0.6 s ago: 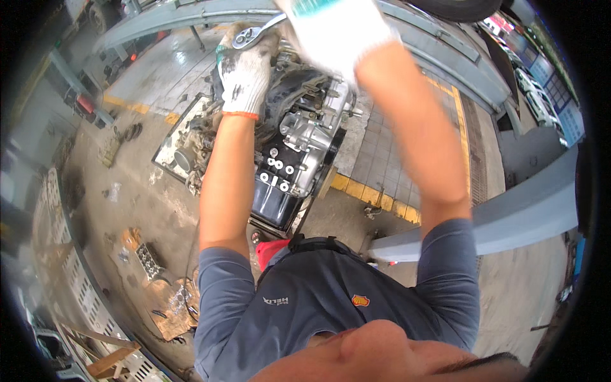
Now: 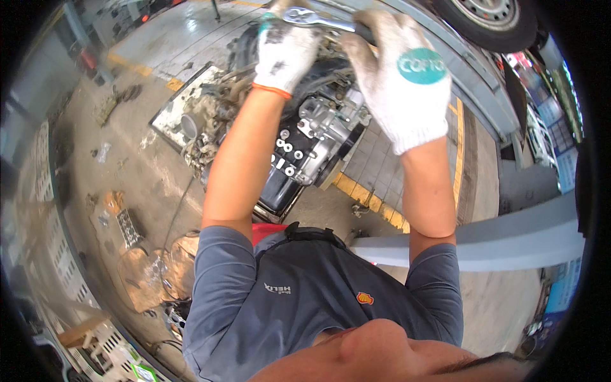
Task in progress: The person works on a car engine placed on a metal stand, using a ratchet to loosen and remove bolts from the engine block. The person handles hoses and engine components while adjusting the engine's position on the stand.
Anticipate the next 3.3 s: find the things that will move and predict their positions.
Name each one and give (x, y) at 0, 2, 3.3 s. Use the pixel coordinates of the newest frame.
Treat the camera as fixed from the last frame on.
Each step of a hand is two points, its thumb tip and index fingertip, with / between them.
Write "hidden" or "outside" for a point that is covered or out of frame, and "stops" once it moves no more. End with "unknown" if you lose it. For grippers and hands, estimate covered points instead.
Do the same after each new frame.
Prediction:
chrome ratchet wrench with dark grip: (334, 24) outside outside
left hand: (310, 20)/(309, 16) (345, 21)/(340, 20) outside
right hand: (344, 25)/(359, 14) outside (391, 119)/(400, 104)

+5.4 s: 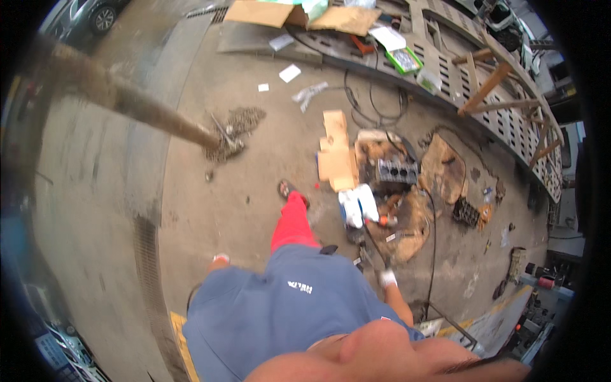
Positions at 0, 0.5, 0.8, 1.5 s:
chrome ratchet wrench with dark grip: (386, 263) (336, 136) (297, 65) hidden
left hand: (234, 245)/(231, 246) (264, 78)/(263, 79) (175, 111)/(177, 116) (169, 51)/(169, 57)
right hand: (375, 278)/(377, 277) (352, 177)/(350, 164) (300, 71)/(301, 76) (272, 24)/(278, 25)

